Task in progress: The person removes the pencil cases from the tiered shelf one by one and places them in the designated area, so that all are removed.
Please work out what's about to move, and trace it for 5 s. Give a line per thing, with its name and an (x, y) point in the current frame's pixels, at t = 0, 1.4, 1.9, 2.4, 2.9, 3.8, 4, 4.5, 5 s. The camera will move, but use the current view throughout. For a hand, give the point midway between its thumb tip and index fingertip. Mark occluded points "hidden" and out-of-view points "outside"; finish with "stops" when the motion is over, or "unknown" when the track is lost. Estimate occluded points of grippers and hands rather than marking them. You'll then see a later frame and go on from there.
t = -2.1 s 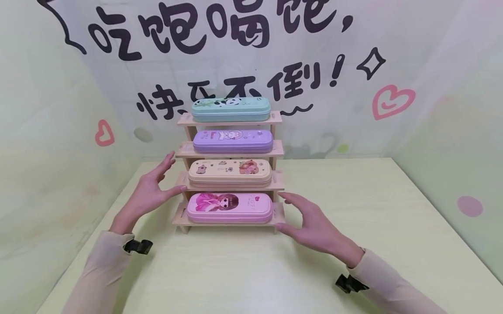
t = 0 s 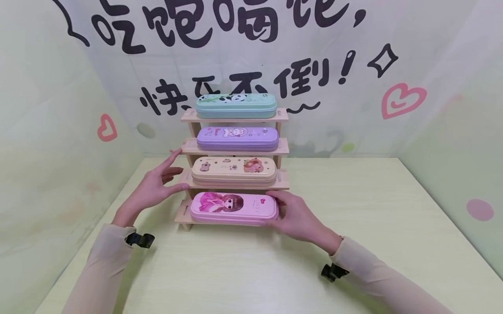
pink pencil case with girl picture: (233, 208) (241, 210) (250, 210) (267, 207) (290, 204) (341, 195) (347, 192) (345, 183) (340, 176)
right hand: (264, 209) (270, 210) (281, 209) (300, 207) (323, 205) (378, 197) (383, 193) (377, 183) (369, 174)

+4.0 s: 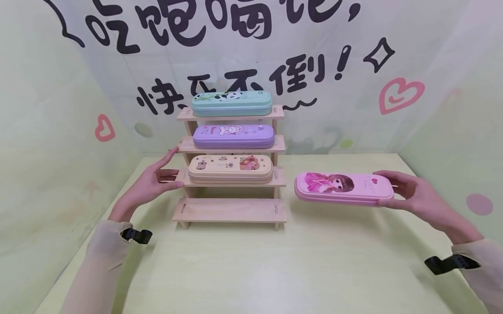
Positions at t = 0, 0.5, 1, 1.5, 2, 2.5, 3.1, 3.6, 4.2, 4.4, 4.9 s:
pink pencil case with girl picture: (343, 188) (342, 179) (336, 172) (333, 171) stops
right hand: (380, 189) (374, 179) (366, 170) (360, 169) (359, 170) (359, 169) (359, 168) (363, 168) (362, 178) (355, 181) (329, 187)

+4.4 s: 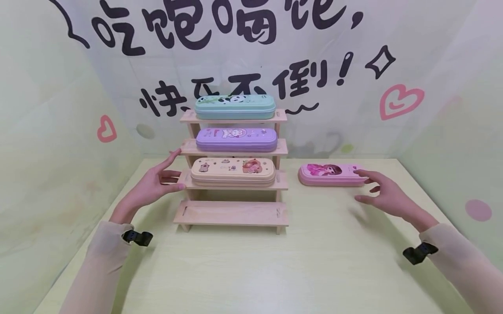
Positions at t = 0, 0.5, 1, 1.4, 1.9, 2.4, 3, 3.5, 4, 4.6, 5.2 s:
cream pencil case with cartoon pictures: (233, 171) (233, 171) (233, 171) (233, 171) (232, 171) (231, 172) (233, 174) (234, 174) (235, 175) (245, 178) (261, 185)
right hand: (357, 185) (332, 190) (297, 183) (274, 174) (267, 172) (260, 170) (261, 174) (262, 173) (264, 175) (275, 178) (293, 186)

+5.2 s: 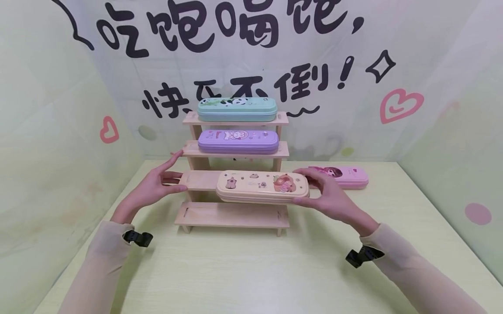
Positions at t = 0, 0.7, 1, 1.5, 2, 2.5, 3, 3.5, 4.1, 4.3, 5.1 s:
cream pencil case with cartoon pictures: (262, 187) (296, 191) (314, 191) (340, 193) (351, 198) (350, 202) (346, 200) stops
right hand: (294, 187) (330, 193) (348, 194) (375, 197) (386, 202) (380, 203) (377, 200) (374, 198) stops

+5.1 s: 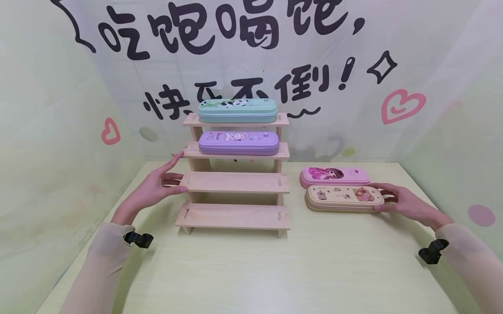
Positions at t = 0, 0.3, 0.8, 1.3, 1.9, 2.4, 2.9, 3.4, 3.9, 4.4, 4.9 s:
cream pencil case with cartoon pictures: (345, 198) (344, 198) (346, 197) (313, 200) stops
right hand: (374, 197) (375, 197) (375, 197) (380, 194) (354, 182) (315, 165) (284, 144) (274, 142) (270, 143) stops

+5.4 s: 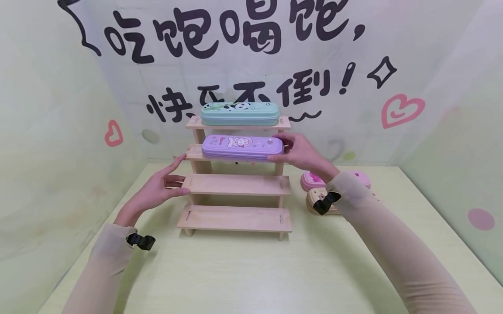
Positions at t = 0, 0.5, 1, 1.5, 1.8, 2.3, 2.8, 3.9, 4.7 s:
purple pencil case with bunny picture: (242, 147) (247, 149) (254, 153) (262, 158) (268, 163) (281, 176) (298, 188) (353, 211) (358, 226)
right hand: (271, 148) (277, 149) (285, 152) (295, 159) (302, 166) (317, 179) (334, 191) (393, 216) (395, 226)

